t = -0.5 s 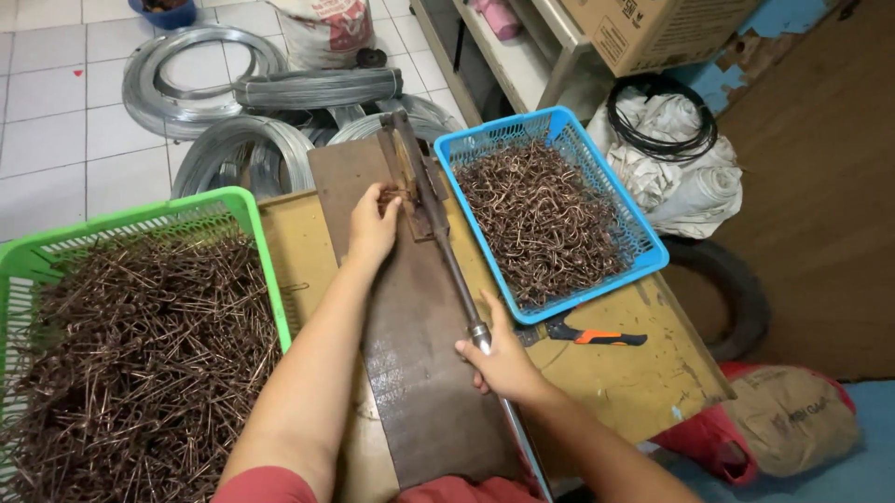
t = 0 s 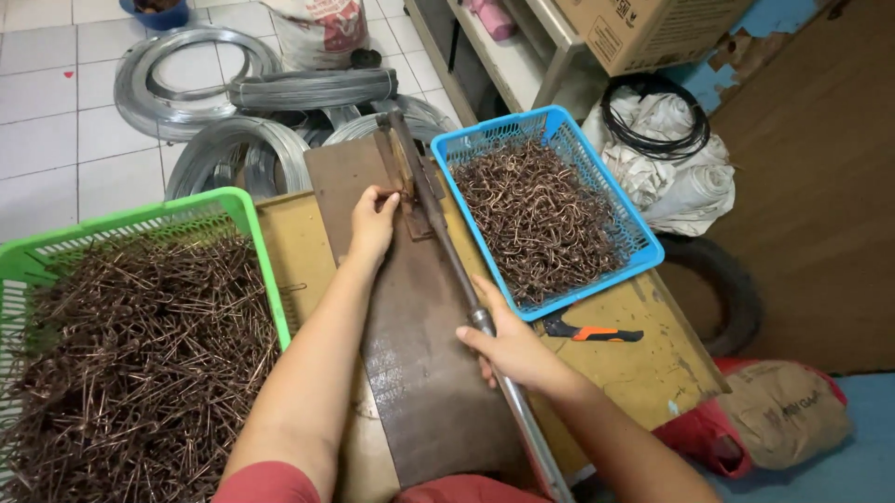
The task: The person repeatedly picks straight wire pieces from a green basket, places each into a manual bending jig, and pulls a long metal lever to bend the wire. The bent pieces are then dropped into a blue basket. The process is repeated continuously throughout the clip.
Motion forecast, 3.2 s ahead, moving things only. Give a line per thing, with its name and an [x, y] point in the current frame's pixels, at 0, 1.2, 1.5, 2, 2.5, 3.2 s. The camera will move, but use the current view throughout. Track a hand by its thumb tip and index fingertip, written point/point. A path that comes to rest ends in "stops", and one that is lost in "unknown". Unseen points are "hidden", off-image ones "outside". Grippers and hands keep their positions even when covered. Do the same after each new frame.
long metal bending lever: [471, 299] [484, 294] [478, 293] [471, 295] [464, 280] [470, 299]
small bunch of copper-colored wire pieces: [389, 198] [370, 207] [351, 182] hidden hidden hidden
left hand: [397, 194]/[395, 190] [350, 186]/[368, 193] [357, 189]/[350, 163] [521, 268]/[563, 256] [546, 305]/[554, 257] [238, 338]/[232, 328]
right hand: [462, 334]/[477, 277] [475, 325]/[486, 278] [471, 326]/[482, 284] [467, 328]/[469, 316] [468, 326]/[472, 317] [462, 330]/[471, 298]

